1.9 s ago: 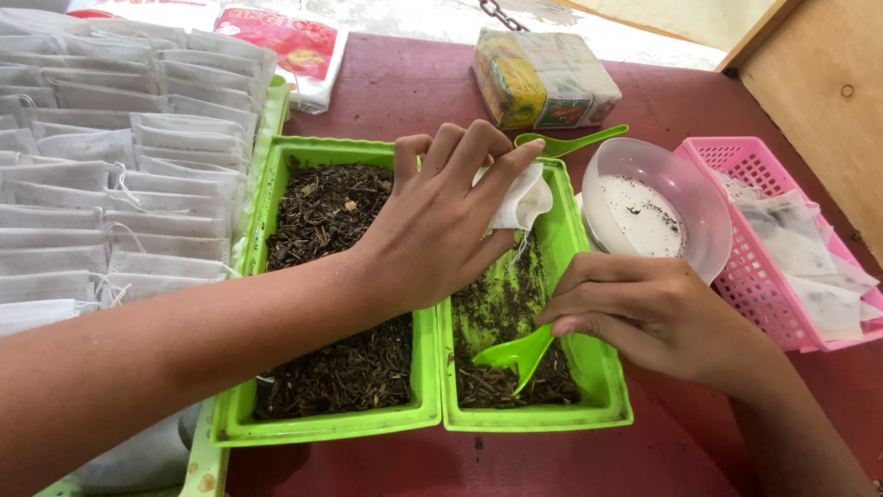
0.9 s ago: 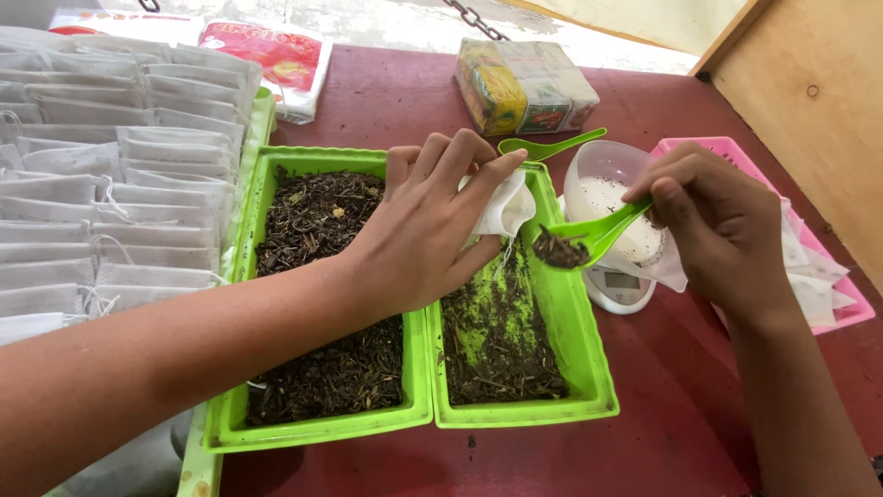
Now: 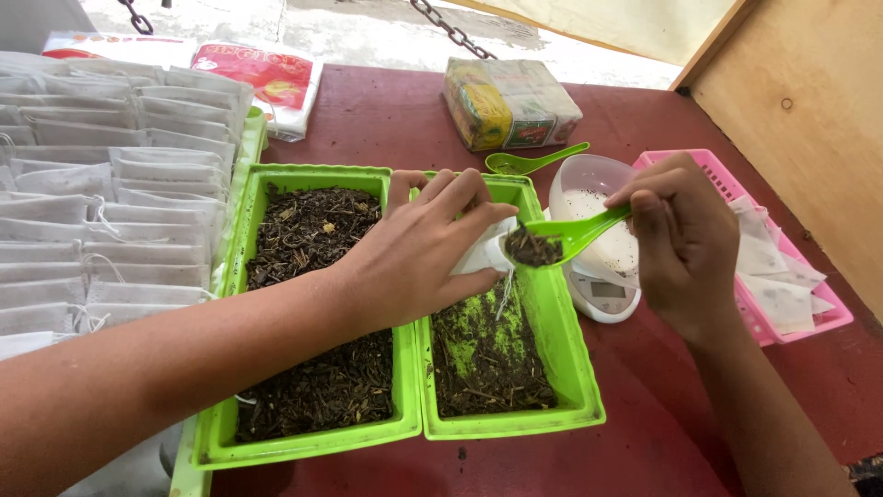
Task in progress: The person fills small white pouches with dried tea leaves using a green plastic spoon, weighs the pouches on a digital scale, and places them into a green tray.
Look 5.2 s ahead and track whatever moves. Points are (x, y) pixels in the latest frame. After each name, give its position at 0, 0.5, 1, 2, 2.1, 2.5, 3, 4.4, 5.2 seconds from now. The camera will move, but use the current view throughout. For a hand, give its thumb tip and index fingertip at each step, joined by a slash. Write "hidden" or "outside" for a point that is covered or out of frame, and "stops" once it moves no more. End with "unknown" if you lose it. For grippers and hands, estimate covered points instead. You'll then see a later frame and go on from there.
green plastic spoon: (568, 233) (526, 242) (521, 234) (559, 189) (543, 208) (525, 226) (506, 246) stops
small white drawstring pouch: (488, 251) (486, 250) (480, 242) (500, 228) (507, 240) (511, 256) (518, 202) (545, 200) (546, 193)
left hand: (507, 276)/(511, 209) (513, 279)/(501, 226) (511, 275)/(510, 209) (493, 223)/(535, 205) (502, 233)/(547, 218) (517, 246)/(559, 225) (525, 187)/(531, 160) (511, 235)/(510, 217) (490, 219)/(511, 205)
right hand: (642, 187)/(618, 205) (548, 265)/(556, 242) (551, 268)/(571, 266) (589, 212)/(603, 232) (571, 224)/(581, 239) (550, 246)/(556, 246) (547, 247)/(552, 238) (555, 227)/(552, 209) (542, 239)/(538, 224)

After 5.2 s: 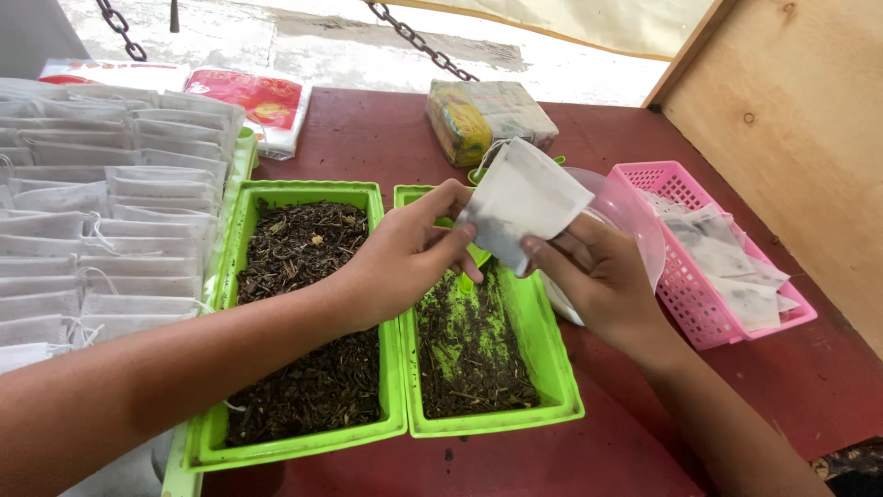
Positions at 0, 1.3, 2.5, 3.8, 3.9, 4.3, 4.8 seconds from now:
small white drawstring pouch: (523, 204) (507, 229) (521, 238) (580, 210) (580, 210) (571, 215) (571, 215)
left hand: (472, 230)/(491, 215) (494, 260)/(498, 211) (495, 256)/(498, 238) (558, 227)/(571, 187) (562, 223)/(579, 178) (574, 189)/(545, 163) (550, 183)/(541, 162)
right hand: (521, 247)/(517, 233) (502, 272)/(500, 251) (510, 263)/(516, 238) (641, 200)/(671, 182) (642, 205)/(670, 192) (650, 196)/(677, 189) (641, 216)/(650, 208)

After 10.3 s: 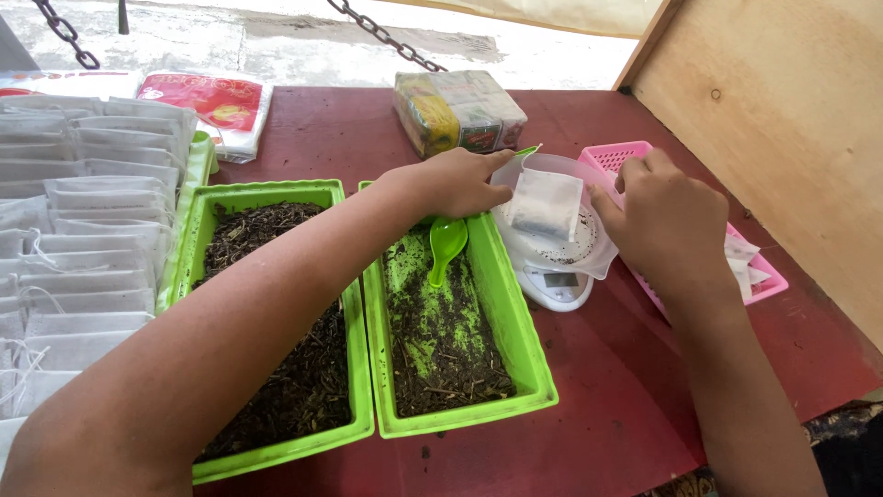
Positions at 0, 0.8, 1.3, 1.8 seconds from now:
left hand: (512, 191)/(513, 147) (543, 157)/(522, 151) (549, 183)/(523, 208) (547, 187)/(524, 210)
right hand: (593, 187)/(632, 199) (574, 190)/(594, 195) (560, 199)/(583, 212) (579, 216)/(584, 212)

